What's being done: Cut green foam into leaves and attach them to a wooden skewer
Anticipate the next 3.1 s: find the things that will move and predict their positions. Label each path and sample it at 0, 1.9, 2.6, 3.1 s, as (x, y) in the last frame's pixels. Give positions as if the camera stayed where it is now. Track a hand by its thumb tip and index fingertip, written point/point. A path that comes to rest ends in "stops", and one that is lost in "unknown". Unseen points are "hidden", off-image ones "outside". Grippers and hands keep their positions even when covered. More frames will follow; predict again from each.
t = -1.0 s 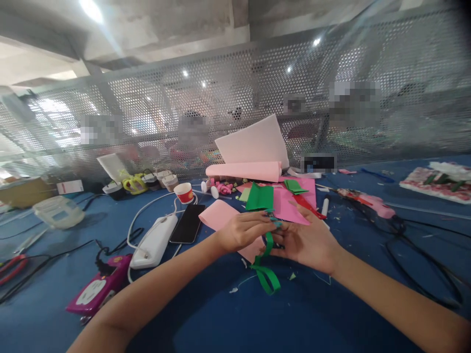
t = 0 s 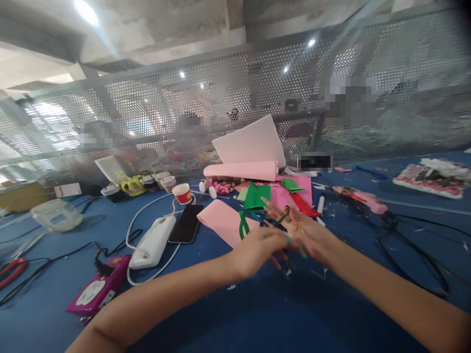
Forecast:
long green foam strip: (245, 227) (257, 207) (279, 245) (263, 209)
left hand: (283, 238)/(295, 249) (261, 213)/(271, 211) (271, 228)/(289, 222) (263, 204)/(268, 207)
right hand: (285, 205)/(279, 209) (291, 194)/(272, 219) (284, 208)/(281, 211) (274, 225)/(278, 223)

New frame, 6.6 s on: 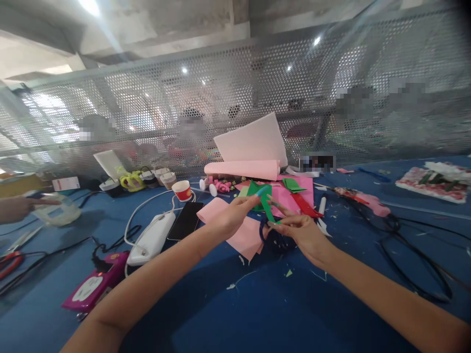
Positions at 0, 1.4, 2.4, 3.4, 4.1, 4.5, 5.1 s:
long green foam strip: (266, 204) (265, 208) (273, 224) (266, 211) (270, 236) (264, 220) (266, 226)
left hand: (260, 195)/(269, 205) (262, 204)/(273, 208) (267, 226)/(275, 218) (272, 230)/(286, 221) (282, 243)/(293, 230) (283, 264)/(293, 243) (282, 271)/(291, 256)
right hand: (273, 225)/(274, 223) (272, 228)/(274, 224) (281, 220)/(279, 220) (294, 212)/(289, 214) (286, 203)/(271, 218) (303, 205)/(266, 200) (284, 208)/(261, 207)

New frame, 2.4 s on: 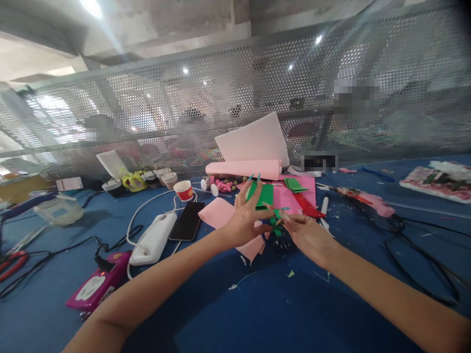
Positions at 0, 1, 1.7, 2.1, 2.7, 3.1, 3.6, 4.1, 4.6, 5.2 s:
long green foam strip: (274, 224) (268, 210) (272, 236) (265, 219) (268, 225) (270, 225) (271, 224) (268, 220) (265, 218) (267, 228)
left hand: (269, 225)/(277, 218) (274, 230)/(288, 220) (284, 242)/(295, 230) (286, 264)/(296, 243) (284, 271)/(294, 255) (289, 277)/(295, 264) (277, 245)/(274, 237) (273, 229)/(269, 230) (272, 230)/(268, 222) (266, 225)/(273, 223)
right hand: (283, 219)/(281, 219) (296, 212)/(291, 214) (288, 203)/(273, 217) (305, 204)/(268, 200) (286, 208)/(263, 207) (268, 230)/(263, 228) (277, 216)/(276, 215) (269, 226)/(266, 225) (266, 232)/(263, 230) (271, 249)/(266, 235)

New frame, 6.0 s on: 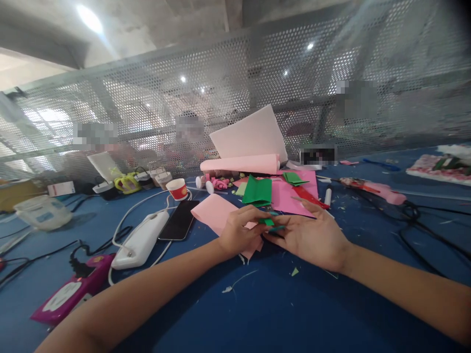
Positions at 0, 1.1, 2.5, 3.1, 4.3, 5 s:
left hand: (271, 225)/(272, 218) (263, 218)/(269, 216) (261, 218)/(264, 215) (259, 222)/(259, 227) (267, 227)/(272, 208) (267, 231)/(272, 214)
right hand: (295, 202)/(271, 215) (291, 200)/(266, 214) (282, 206)/(258, 217) (280, 211)/(257, 220) (265, 256)/(245, 228) (270, 245)/(256, 231)

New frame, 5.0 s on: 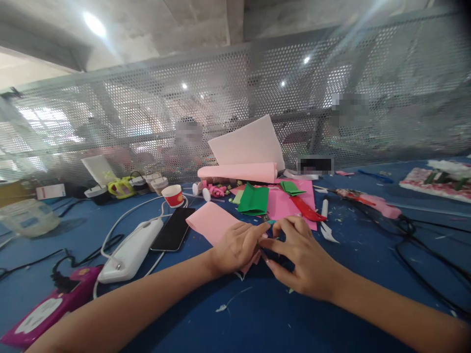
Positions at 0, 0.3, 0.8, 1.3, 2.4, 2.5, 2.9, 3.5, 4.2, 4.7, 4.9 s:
left hand: (265, 245)/(271, 227) (267, 240)/(268, 220) (263, 241)/(274, 230) (265, 244)/(275, 234) (263, 240)/(273, 233) (262, 239)/(273, 234) (262, 237)/(264, 228) (267, 239)/(275, 233) (268, 241)/(268, 238) (263, 239)/(265, 237) (262, 237)/(264, 237)
right hand: (268, 259)/(254, 244) (272, 249)/(257, 230) (271, 257)/(262, 240) (267, 265)/(252, 248) (280, 238)/(263, 224) (281, 241)/(262, 224) (268, 287)/(256, 237) (265, 286)/(260, 238) (262, 267)/(250, 247) (258, 276)/(253, 234) (257, 273)/(252, 235)

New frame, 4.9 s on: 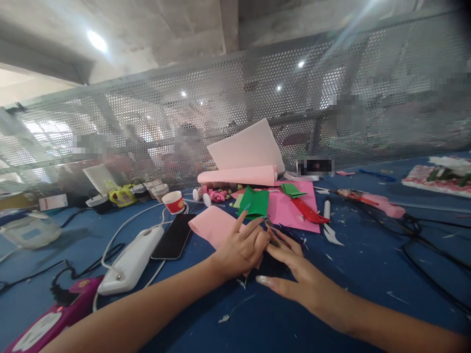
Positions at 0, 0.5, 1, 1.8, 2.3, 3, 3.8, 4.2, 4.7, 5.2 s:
right hand: (259, 280)/(253, 240) (273, 278)/(250, 237) (279, 250)/(244, 249) (282, 241)/(263, 240) (272, 264)/(247, 241) (265, 294)/(243, 239) (285, 243)/(252, 237) (285, 240)/(262, 243) (282, 247)/(251, 244) (280, 251)/(253, 247)

